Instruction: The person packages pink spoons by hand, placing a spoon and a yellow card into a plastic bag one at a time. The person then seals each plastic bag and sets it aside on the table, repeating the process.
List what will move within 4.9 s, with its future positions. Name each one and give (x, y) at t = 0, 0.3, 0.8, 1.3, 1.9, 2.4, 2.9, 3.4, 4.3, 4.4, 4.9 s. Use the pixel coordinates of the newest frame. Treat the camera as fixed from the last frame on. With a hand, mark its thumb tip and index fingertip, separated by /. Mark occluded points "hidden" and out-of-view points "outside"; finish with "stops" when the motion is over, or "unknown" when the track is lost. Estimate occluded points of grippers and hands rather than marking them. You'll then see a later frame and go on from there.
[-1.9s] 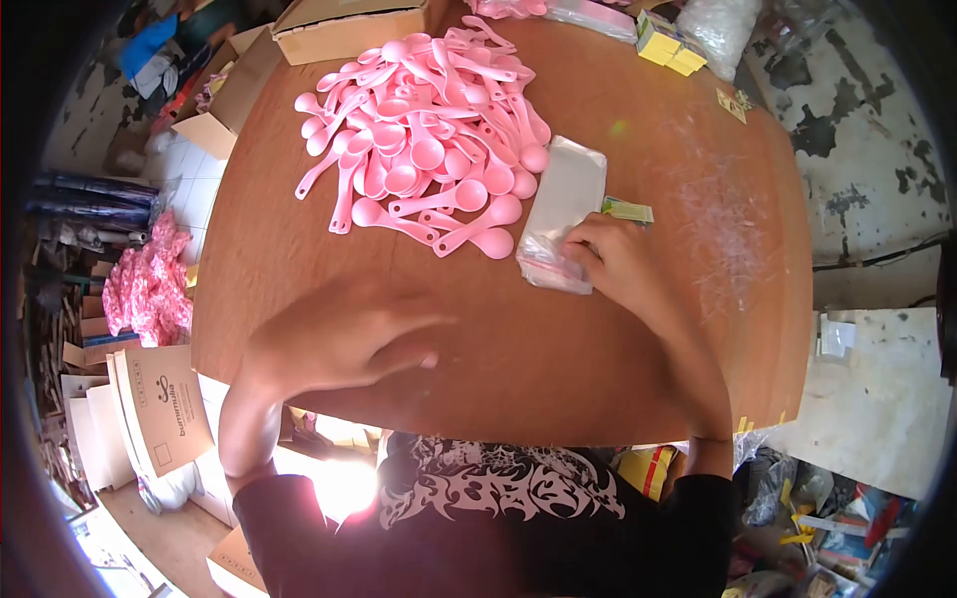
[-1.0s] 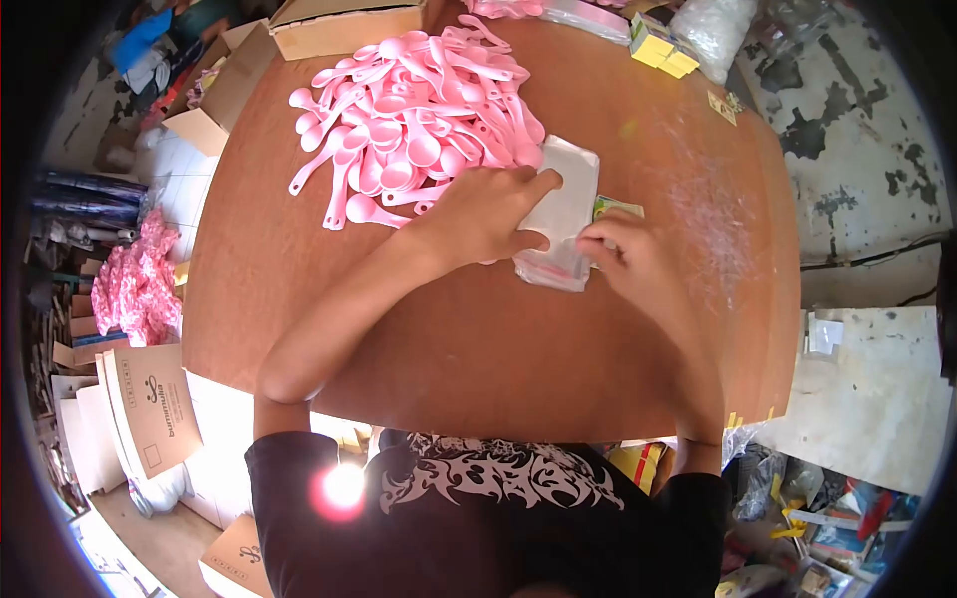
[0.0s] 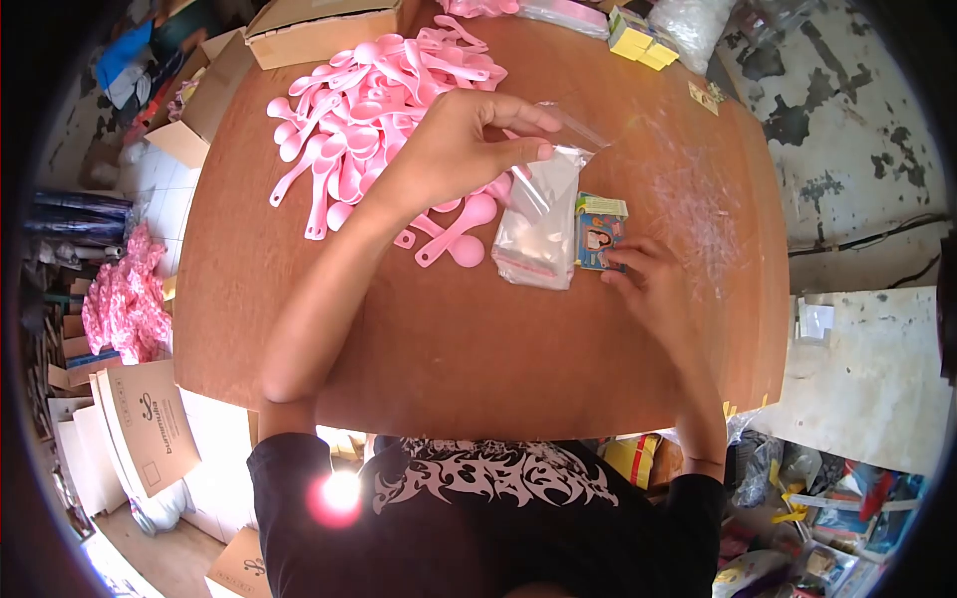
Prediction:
clear plastic bag: (550, 147) (547, 158) (539, 173) (544, 219) (475, 90) (477, 96) (555, 173) (598, 148) (591, 222) (592, 227) (606, 240)
yellow card: (600, 241) (666, 202) (592, 177) (522, 231) (432, 130) (438, 127) (519, 194) (590, 156) (566, 232) (570, 240) (586, 265)
pink plastic spoon: (456, 229) (456, 229) (456, 229) (456, 229) (456, 229) (467, 230) (627, 128) (629, 135) (589, 238) (590, 240) (626, 234)
left hand: (544, 144)/(549, 128) (540, 158)/(545, 136) (559, 197)/(567, 170) (574, 178)/(583, 165) (449, 124)/(458, 65) (451, 118)/(460, 61) (546, 193)/(561, 144) (571, 170)/(569, 117) (584, 201)/(613, 169) (581, 211)/(612, 167) (606, 202)/(634, 155)
right hand: (614, 266)/(614, 251) (702, 206)/(695, 195) (636, 158)/(634, 153) (576, 209)/(567, 191) (527, 185)/(517, 160) (468, 230)/(475, 214) (666, 110)/(685, 95) (639, 120)/(639, 107) (626, 180)/(635, 163) (628, 181)/(636, 166) (818, 213)/(806, 204)

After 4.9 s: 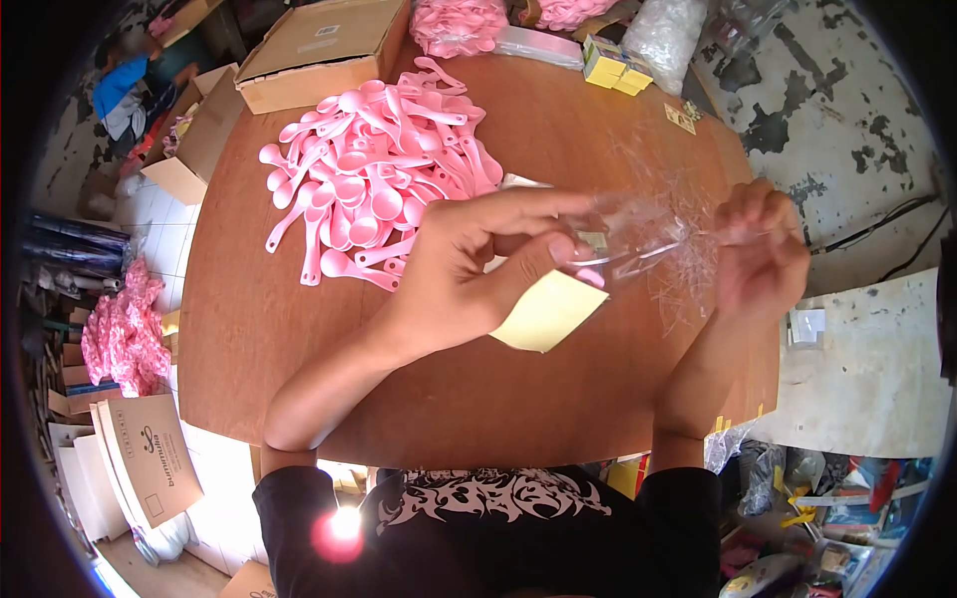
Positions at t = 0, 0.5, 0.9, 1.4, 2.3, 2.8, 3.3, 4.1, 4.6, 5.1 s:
clear plastic bag: (571, 284) (540, 240) (537, 241) (545, 257) (548, 249) (314, 482) hidden hidden hidden hidden
yellow card: (550, 311) (537, 255) (534, 253) (543, 262) (547, 252) hidden hidden hidden hidden hidden
pink plastic spoon: (589, 277) (565, 226) (567, 214) (576, 211) (581, 198) hidden hidden hidden hidden hidden
clear plastic bag: hidden hidden hidden hidden hidden (528, 250) (528, 250) (523, 252) (522, 256) (524, 214)
left hand: (566, 251)/(591, 204) (541, 192)/(550, 177) (534, 197)/(544, 175) (527, 205)/(537, 193) (526, 248)/(536, 189) (297, 483)/(310, 464) (353, 454)/(358, 423) (497, 282)/(509, 262) (518, 277)/(556, 236) (510, 207)/(513, 198)
right hand: (780, 234)/(767, 226) (626, 215)/(618, 187) (584, 214)/(576, 200) (604, 219)/(593, 204) (572, 249)/(593, 206) (625, 241)/(624, 197) (540, 288)/(541, 280) (543, 272)/(543, 269) (567, 255)/(572, 252) (594, 309)/(590, 288)

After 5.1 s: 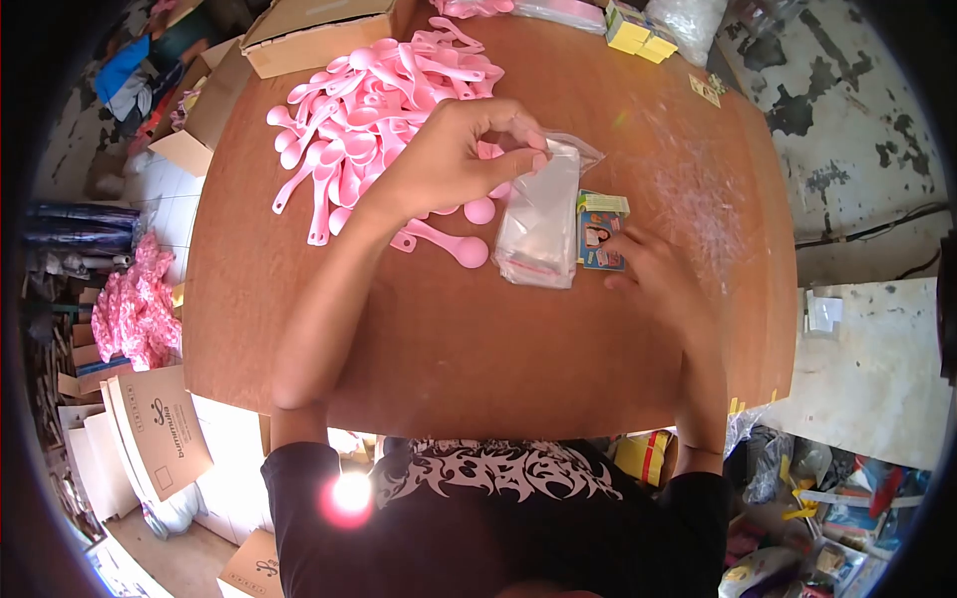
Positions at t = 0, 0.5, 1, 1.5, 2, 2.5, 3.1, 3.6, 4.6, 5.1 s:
clear plastic bag: (546, 167) (545, 147) (536, 181) (543, 199) (506, 169) (444, 123) (478, 164) (551, 198) (572, 198) (588, 205)
yellow card: (601, 241) (625, 204) (605, 164) (531, 209) (439, 236) (388, 193) (432, 212) (525, 234) (542, 249) (555, 261)
pink plastic spoon: (449, 242) (449, 242) (449, 242) (449, 242) (449, 242) (513, 192) (623, 116) (607, 118) (574, 218) (619, 205)
left hand: (530, 160)/(534, 151) (527, 151)/(533, 126) (552, 186)/(563, 137) (565, 182)/(583, 156) (505, 180)/(532, 121) (452, 127)/(462, 59) (503, 165)/(516, 96) (583, 183)/(590, 140) (549, 196)/(584, 162) (572, 160)/(602, 122)
right hand: (615, 275)/(612, 252) (674, 205)/(676, 196) (661, 155)/(661, 147) (582, 200)/(578, 179) (557, 179)/(552, 169) (428, 243)/(422, 231) (632, 107)/(674, 48) (617, 108)/(655, 56) (613, 166)/(626, 166) (795, 177)/(797, 180)

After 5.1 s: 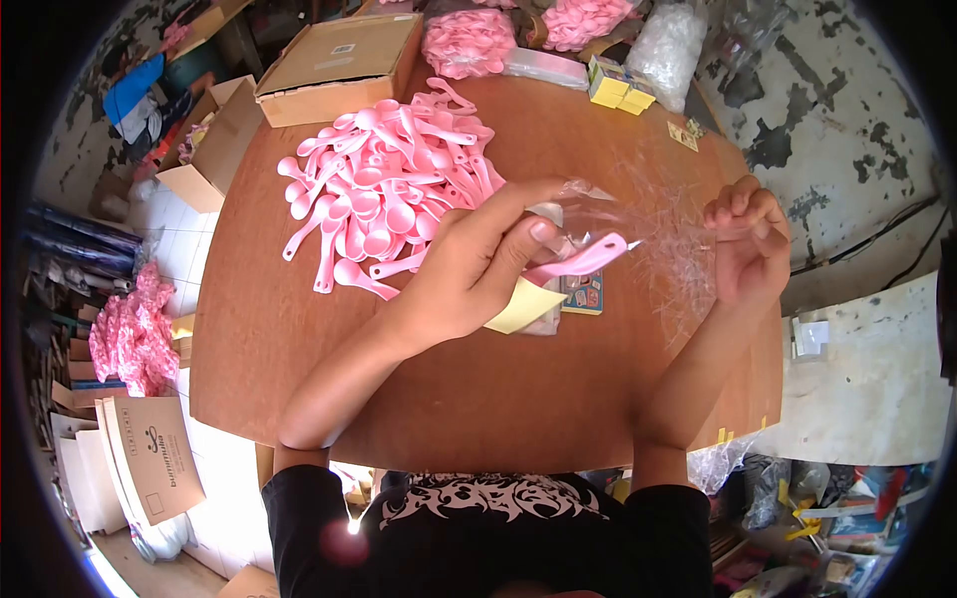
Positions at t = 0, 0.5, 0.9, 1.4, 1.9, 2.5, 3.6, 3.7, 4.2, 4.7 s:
clear plastic bag: (556, 262) (551, 252) (536, 258) (537, 259) (537, 236) (531, 255) (372, 327) (204, 363) hidden hidden
yellow card: (523, 306) (531, 287) (532, 284) (532, 279) (531, 255) (527, 269) (368, 343) (210, 374) hidden hidden
pink plastic spoon: (580, 260) (576, 252) (565, 253) (558, 242) (564, 217) (564, 217) (401, 299) (194, 318) hidden hidden
left hand: (543, 225)/(568, 191) (547, 214)/(563, 187) (554, 239)/(541, 146) (551, 253)/(555, 202) (524, 196)/(531, 191) (514, 194)/(530, 181) (339, 320)/(341, 281) (169, 357)/(149, 325) (213, 442)/(199, 441) (407, 293)/(422, 259)
right hand: (744, 216)/(746, 218) (651, 230)/(643, 200) (577, 225)/(576, 216) (590, 214)/(587, 191) (583, 202)/(579, 197) (589, 213)/(576, 204) (582, 259)/(592, 204) (610, 243)/(616, 194) (556, 264)/(557, 254) (544, 295)/(545, 289)

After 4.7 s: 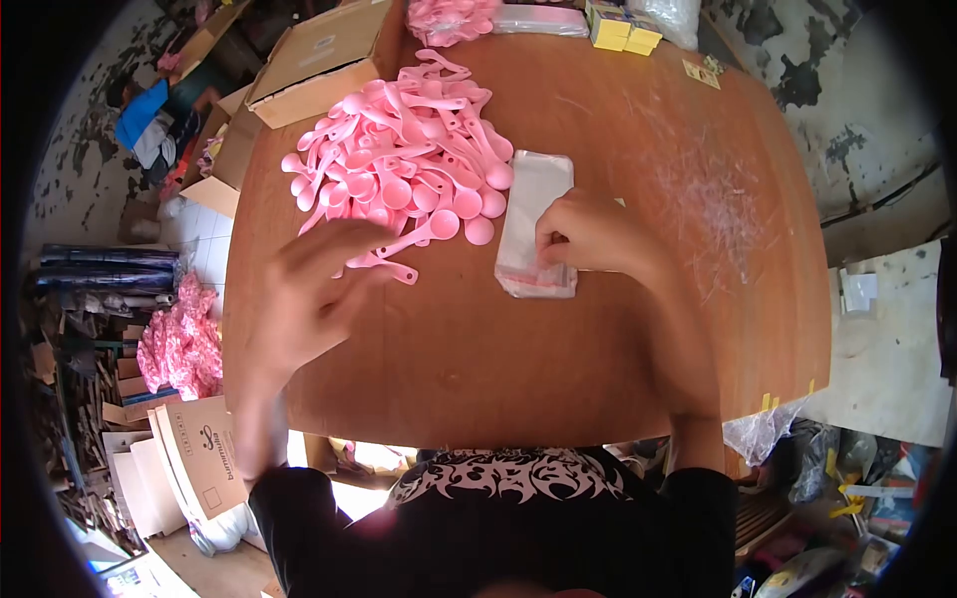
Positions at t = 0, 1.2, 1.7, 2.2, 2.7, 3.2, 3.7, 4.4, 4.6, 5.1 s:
clear plastic bag: (537, 224) (488, 137) (530, 171) (519, 181) (523, 183) (549, 201) (528, 199) (528, 202) (527, 211) (404, 122)
yellow card: hidden (598, 244) (581, 128) (550, 182) (508, 202) (513, 212) (495, 223) (488, 231) (478, 249) (361, 187)
left hand: (382, 273)/(388, 237) (456, 126)/(455, 72) (508, 183)/(505, 111) (527, 202)/(535, 128) (520, 177)/(516, 100) (522, 168)/(532, 129) (514, 167)/(522, 152) (521, 170)/(526, 163) (526, 174)/(528, 172) (383, 145)/(377, 97)
right hand: (552, 256)/(553, 249) (608, 263)/(604, 255) (644, 110)/(637, 95) (586, 149)/(585, 138) (543, 184)/(536, 172) (527, 220)/(519, 194) (534, 199)/(530, 185) (527, 224)/(519, 201) (533, 222)/(520, 206) (491, 178)/(483, 170)

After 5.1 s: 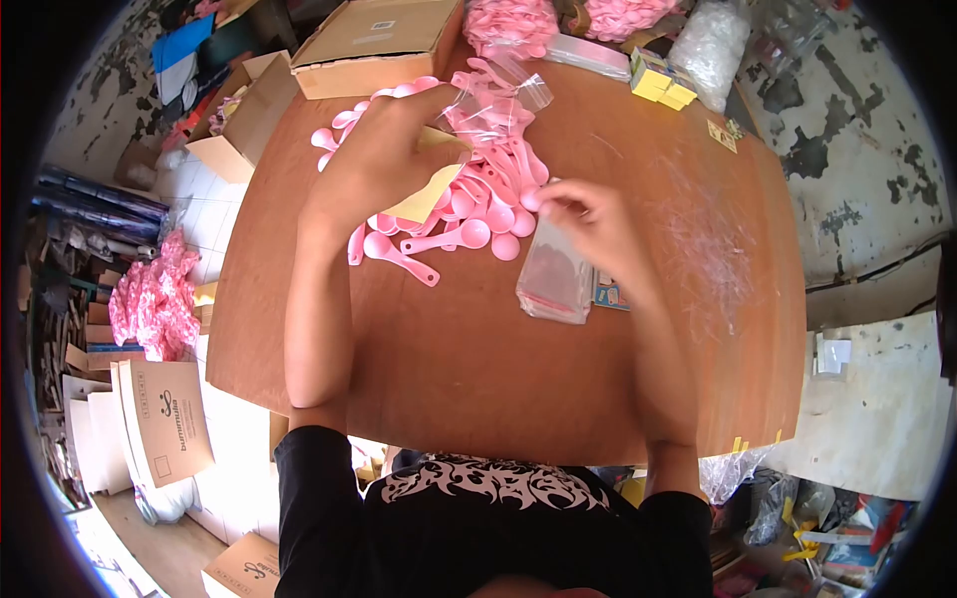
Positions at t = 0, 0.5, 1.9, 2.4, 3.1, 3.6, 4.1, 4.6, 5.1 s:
clear plastic bag: (476, 127) (470, 133) (569, 219) (574, 233) (585, 206) (594, 241) (625, 285) (599, 239) (594, 247)
yellow card: (425, 179) (427, 181) (518, 256) (549, 270) (575, 240) (586, 272) (597, 312) (582, 266) (586, 270)
pink plastic spoon: (446, 239) (442, 254) (695, 165) (617, 182) (599, 214) (592, 258) (649, 290) (617, 247) (625, 235)
left hand: (462, 144)/(467, 97) (460, 146)/(447, 112) (558, 242)/(573, 201) (600, 226)/(607, 184) (602, 202)/(606, 163) (587, 231)/(602, 213) (609, 253)/(639, 237) (597, 215)/(615, 187) (588, 208)/(595, 180)
right hand: (544, 200)/(537, 191) (487, 251)/(487, 244) (695, 159)/(750, 124) (622, 166)/(633, 140) (634, 188)/(633, 170) (622, 218)/(630, 209) (794, 253)/(792, 260) (699, 226)/(702, 205) (631, 218)/(620, 207)

